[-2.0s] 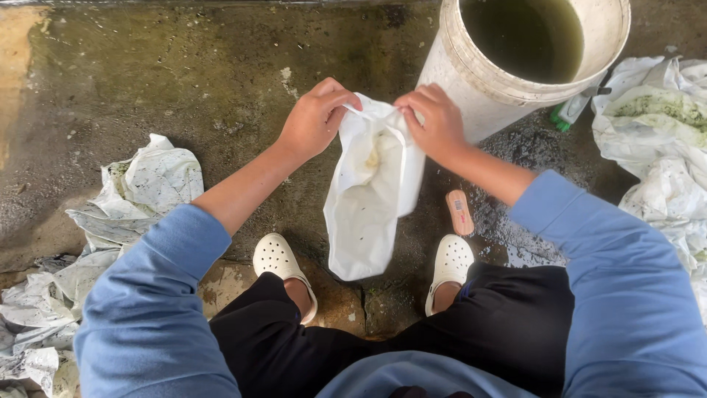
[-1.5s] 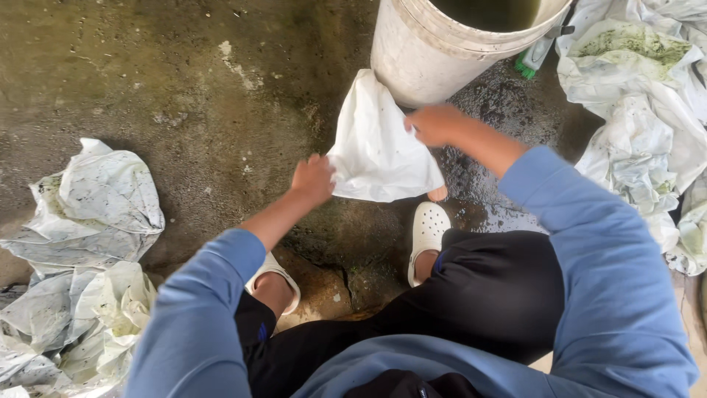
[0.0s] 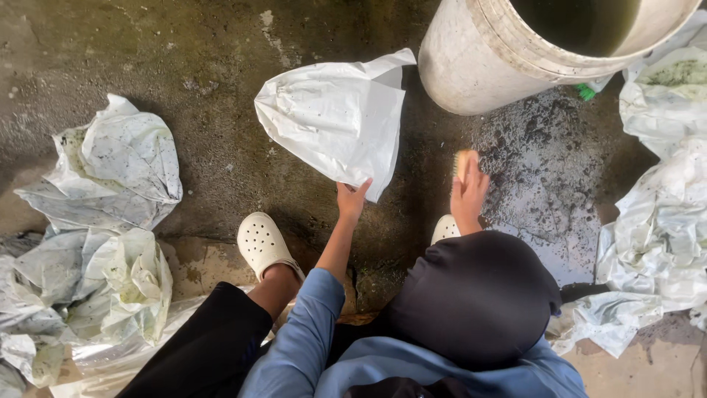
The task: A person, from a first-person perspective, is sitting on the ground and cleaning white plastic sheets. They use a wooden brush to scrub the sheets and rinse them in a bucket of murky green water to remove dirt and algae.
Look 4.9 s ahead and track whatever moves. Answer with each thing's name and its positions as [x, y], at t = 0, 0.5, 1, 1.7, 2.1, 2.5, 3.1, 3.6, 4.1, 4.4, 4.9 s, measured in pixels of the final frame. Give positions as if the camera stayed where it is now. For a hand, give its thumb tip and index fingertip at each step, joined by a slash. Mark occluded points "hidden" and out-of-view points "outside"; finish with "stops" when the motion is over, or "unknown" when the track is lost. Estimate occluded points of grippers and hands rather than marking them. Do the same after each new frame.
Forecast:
white plastic bag: [334, 122] [340, 120] [336, 119] [338, 114] [369, 117] [361, 57] outside outside outside outside outside
wooden scrub brush: [465, 169] [380, 175] [379, 167] [461, 184] stops
left hand: [372, 179]/[341, 174] [350, 187]/[350, 194] [352, 188]/[348, 200] [349, 175]/[350, 166] [345, 127]/[349, 121] [338, 48]/[358, 40] outside [565, 28]/[535, 19] [545, 68]/[532, 48] [541, 71]/[526, 53] [543, 70]/[523, 51]
right hand: [454, 184]/[468, 164] [376, 198]/[372, 183] [382, 187]/[371, 168] [446, 196]/[456, 182] [441, 160]/[448, 126] [372, 139]/outside outside [556, 23]/[554, 7] outside outside [523, 38]/outside

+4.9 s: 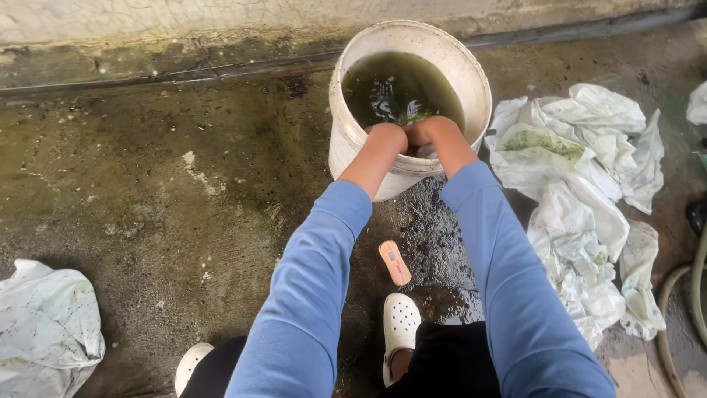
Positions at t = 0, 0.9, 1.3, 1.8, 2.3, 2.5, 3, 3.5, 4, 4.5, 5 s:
white plastic bag: [393, 103] [401, 108] [426, 95] [412, 20] [203, 20] [190, 66] [209, 146] [198, 154] [163, 144] [215, 129] [222, 153]
left hand: [410, 165]/[393, 153] [295, 169]/[306, 141] [245, 168]/[255, 134] [245, 164]/[248, 124] [165, 53]/[155, 49] [130, 89]/[92, 68] [118, 151]/[107, 130] [116, 149]/[39, 134] [168, 151]/[205, 134] [172, 199]/[184, 162] [219, 220]/[162, 132]
right hand: [385, 149]/[383, 114] [405, 89]/[403, 81] [475, 32]/[466, 31] outside outside [324, 78]/[328, 71] [304, 124]/[309, 121] [284, 87]/[283, 91] [218, 202]/[261, 95] [278, 126]/[287, 89] [267, 146]/[267, 113]

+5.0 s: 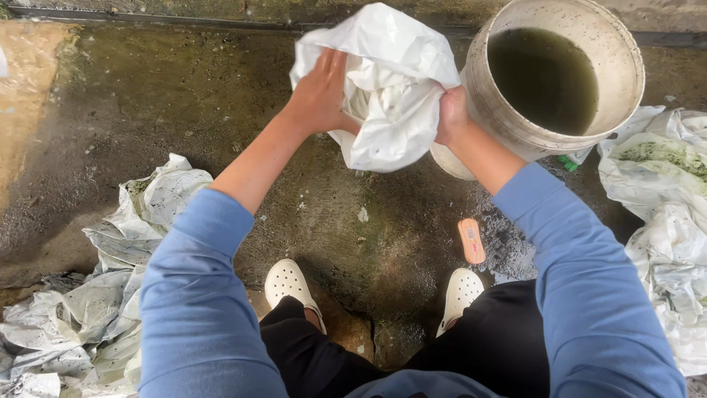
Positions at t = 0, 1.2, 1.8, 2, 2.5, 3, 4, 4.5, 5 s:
white plastic bag: [383, 86] [401, 87] [428, 56] [430, 76] [416, 98] [396, 115] [411, 112] stops
left hand: [367, 142]/[346, 57] [376, 131]/[386, 84] [403, 108]/[415, 42] [398, 116]/[425, 81] [382, 127]/[410, 112] [363, 137]/[370, 92] [387, 149]/[417, 89] [380, 153]/[403, 75] [323, 144]/[332, 99]
right hand: [422, 88]/[427, 60] [422, 65]/[425, 54] [453, 85]/[449, 83] [444, 98]/[458, 89] [447, 106]/[443, 91] [490, 69]/[484, 70] [437, 113]/[439, 102] [444, 103]/[434, 98] [512, 73]/[507, 80]

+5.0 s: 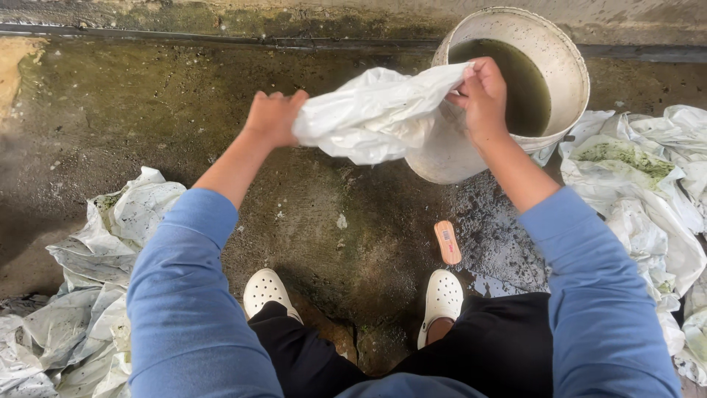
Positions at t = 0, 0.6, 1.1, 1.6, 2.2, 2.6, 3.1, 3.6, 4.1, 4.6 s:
white plastic bag: [376, 114] [385, 107] [409, 101] [408, 151] [405, 202] [406, 187] [401, 153] [420, 163] [383, 190] [354, 220]
left hand: [296, 149]/[303, 105] [335, 140]/[354, 55] [385, 128]/[385, 121] [371, 129]/[382, 132] [398, 186]/[401, 165] [358, 173]/[352, 170] [268, 138]/[274, 141] [360, 206]/[335, 150] [371, 174]/[373, 159] [376, 186]/[375, 169]
right hand: [468, 76]/[464, 82] [479, 69]/[482, 80] [487, 91]/[491, 101] [490, 134]/[495, 122] [419, 165]/[425, 170] [437, 146]/[442, 147] [489, 124]/[493, 128] [462, 133]/[462, 140] [439, 144]/[481, 120] [403, 166]/[397, 158]

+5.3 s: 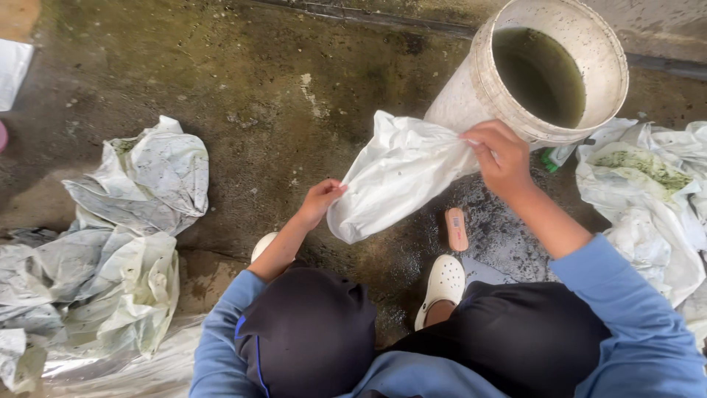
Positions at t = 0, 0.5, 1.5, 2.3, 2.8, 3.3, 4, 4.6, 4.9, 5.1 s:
white plastic bag: [398, 175] [403, 198] [401, 171] [400, 196] [401, 195] [402, 195] [395, 204] [400, 207] [399, 208] [410, 206]
left hand: [345, 188]/[344, 186] [312, 179]/[315, 182] [306, 179]/[314, 176] [357, 189]/[326, 152] [364, 214]/[350, 196] [352, 213]/[351, 202] [340, 233]/[334, 225] [360, 159]/[345, 167] [341, 166]/[340, 171] [328, 176]/[331, 181]
right hand: [472, 141]/[462, 143] [505, 157]/[496, 162] [502, 155]/[493, 161] [465, 214]/[465, 207] [451, 231]/[452, 232] [457, 236]/[459, 237] [459, 239]/[460, 238] [466, 206]/[470, 201] [466, 200]/[466, 203] [485, 198]/[481, 199]

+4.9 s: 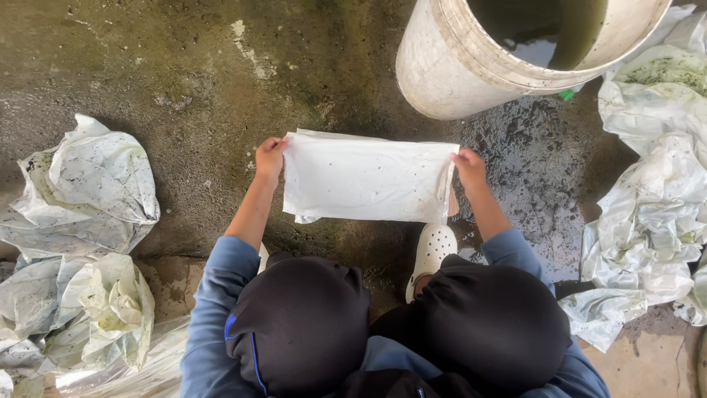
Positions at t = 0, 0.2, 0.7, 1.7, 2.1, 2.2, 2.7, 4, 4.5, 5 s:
white plastic bag: [370, 178] [384, 173] [355, 149] [355, 170] [363, 170] [361, 169] [367, 170] [373, 179] [371, 179] [356, 185]
wooden scrub brush: [453, 201] [453, 201] [453, 201] [453, 201] [453, 201] [453, 201] [453, 201] [453, 201] [454, 175] hidden
left hand: [291, 140]/[293, 145] [279, 153]/[286, 158] [290, 150]/[286, 137] [277, 206]/[280, 200] [305, 192]/[287, 171] [312, 188]/[295, 167] [328, 177]/[315, 169] [312, 155]/[303, 139] [315, 153]/[298, 144] [294, 172]/[293, 158]
right hand: [451, 156]/[452, 158] [473, 152]/[468, 154] [486, 160]/[478, 161] [422, 210]/[427, 214] [426, 210]/[436, 211] [426, 211]/[437, 211] [431, 212]/[441, 215] [441, 210]/[453, 214] [448, 194]/[454, 199] [420, 156]/[433, 150]

